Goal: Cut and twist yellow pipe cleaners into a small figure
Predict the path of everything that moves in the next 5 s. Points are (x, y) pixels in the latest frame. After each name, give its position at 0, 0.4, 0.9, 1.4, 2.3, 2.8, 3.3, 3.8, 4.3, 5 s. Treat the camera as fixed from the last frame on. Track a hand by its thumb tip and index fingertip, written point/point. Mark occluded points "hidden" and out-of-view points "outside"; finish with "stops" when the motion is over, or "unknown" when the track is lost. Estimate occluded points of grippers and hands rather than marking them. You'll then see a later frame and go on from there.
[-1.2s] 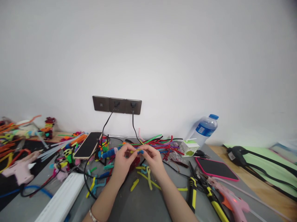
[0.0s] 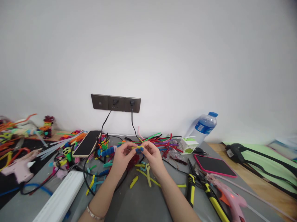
short folded yellow pipe cleaner: (139, 148) (137, 148) (138, 148) (137, 148) (133, 145) (129, 141) (134, 144) (135, 148) (140, 150) hidden
long yellow pipe cleaner: (153, 181) (153, 181) (153, 181) (153, 181) (142, 172) (147, 147) (159, 145) (151, 146) (151, 146) (149, 143)
bent pale yellow pipe cleaner: (148, 173) (148, 173) (148, 173) (148, 173) (148, 173) (147, 160) (149, 174) stops
left hand: (138, 148)/(138, 148) (137, 149)/(136, 145) (136, 148)/(134, 148) (138, 148)/(136, 147) (132, 144)/(132, 143) (129, 142)/(129, 140) (134, 146)/(134, 144) (140, 151)/(138, 148) (139, 151)/(136, 148) (139, 153)/(138, 152)
right hand: (141, 147)/(142, 149) (141, 147)/(141, 149) (139, 148)/(141, 150) (140, 148)/(142, 150) (149, 173)/(144, 172) (148, 153)/(148, 154) (162, 138)/(162, 141) (148, 142)/(149, 141) (152, 142)/(151, 140) (147, 144)/(146, 141)

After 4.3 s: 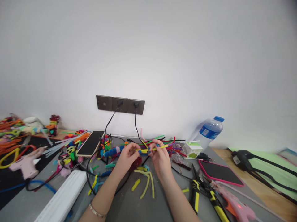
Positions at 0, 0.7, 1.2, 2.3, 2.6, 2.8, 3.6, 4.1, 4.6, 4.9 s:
right hand: (155, 144)/(154, 142) (151, 146)/(149, 144) (148, 147)/(150, 151) (151, 145)/(152, 145) (149, 147)/(151, 147) (148, 147)/(149, 147) (146, 148)/(147, 151) (147, 148)/(147, 149) stops

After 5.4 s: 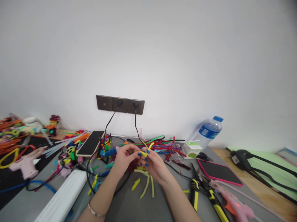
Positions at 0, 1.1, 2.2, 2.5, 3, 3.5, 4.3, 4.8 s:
long yellow pipe cleaner: (148, 149) (155, 145) (146, 148) (147, 148) (148, 148) (148, 148) (144, 152) (145, 151)
left hand: (141, 152)/(139, 151) (147, 175)/(147, 175) (140, 149)/(140, 152) (147, 158)/(143, 161) (145, 156)/(143, 154) (139, 150)/(140, 149) (141, 150)/(139, 147) (142, 150)/(141, 150)
right hand: (147, 151)/(143, 152) (155, 143)/(151, 147) (148, 148)/(147, 147) (147, 149)/(147, 148) (148, 148)/(148, 146) (147, 148)/(149, 148) (142, 153)/(145, 155) (144, 152)/(146, 153)

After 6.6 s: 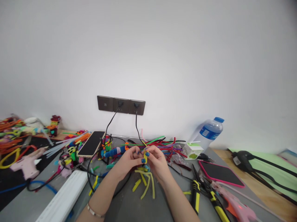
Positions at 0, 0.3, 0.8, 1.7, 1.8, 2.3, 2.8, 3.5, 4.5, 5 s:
long yellow pipe cleaner: (145, 157) (145, 155) (145, 153) (145, 152) (145, 152) (141, 149) (140, 150) (137, 150) (134, 147) (126, 146)
bent pale yellow pipe cleaner: (152, 178) (152, 178) (152, 178) (152, 178) (152, 178) (152, 178) (152, 178) (152, 178) (156, 188) (153, 179)
left hand: (147, 161)/(138, 155) (144, 154)/(141, 155) (143, 157)/(144, 163) (141, 155)/(142, 162) (141, 156)/(143, 162) (139, 149)/(138, 148) (140, 150)/(139, 149) (139, 150)/(136, 149) (136, 147)/(134, 144) (128, 145)/(130, 144)
right hand: (146, 153)/(147, 152) (147, 150)/(147, 147) (147, 149)/(147, 149) (148, 148)/(148, 150) (148, 148)/(147, 149) (145, 151)/(145, 151) (143, 152)/(143, 154) (137, 158)/(137, 168) (135, 165)/(138, 174) (145, 150)/(138, 162)

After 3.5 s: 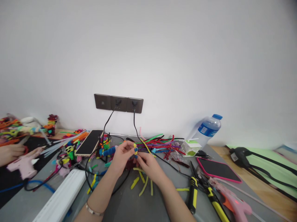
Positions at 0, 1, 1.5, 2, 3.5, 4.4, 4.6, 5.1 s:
long yellow pipe cleaner: (135, 148) (132, 145) (124, 144) (131, 143) (137, 146) (135, 146) (136, 146) (138, 148)
short folded yellow pipe cleaner: (140, 167) (140, 167) (140, 167) (139, 167) (143, 147) (145, 146) (150, 151) (151, 154)
bent pale yellow pipe cleaner: (151, 185) (154, 186) (151, 177) stops
left hand: (137, 148)/(134, 148) (134, 145)/(132, 142) (126, 143)/(128, 142) (134, 145)/(135, 142) (140, 151)/(138, 146) (139, 148)/(136, 147) (140, 149)/(137, 147) (137, 145)/(137, 146)
right hand: (135, 156)/(135, 166) (133, 163)/(136, 172) (143, 148)/(136, 160) (142, 168)/(141, 168) (140, 151)/(141, 150) (141, 150)/(142, 150) (142, 150)/(144, 150) (140, 151)/(142, 154)

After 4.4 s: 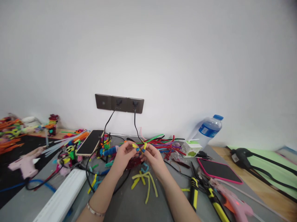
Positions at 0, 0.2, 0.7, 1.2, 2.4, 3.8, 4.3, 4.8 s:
long yellow pipe cleaner: (135, 146) (136, 147) (139, 148) (139, 150) (141, 154) (142, 153) (141, 152) (141, 148)
short folded yellow pipe cleaner: (145, 146) (151, 151) (152, 155) (151, 155) (155, 154) (154, 154) (152, 155) (154, 153)
left hand: (139, 148)/(137, 148) (141, 149)/(138, 147) (138, 145)/(137, 146) (138, 146)/(137, 147) (142, 151)/(140, 152) (142, 153)/(143, 152) (140, 156)/(141, 154) (138, 150)/(135, 149)

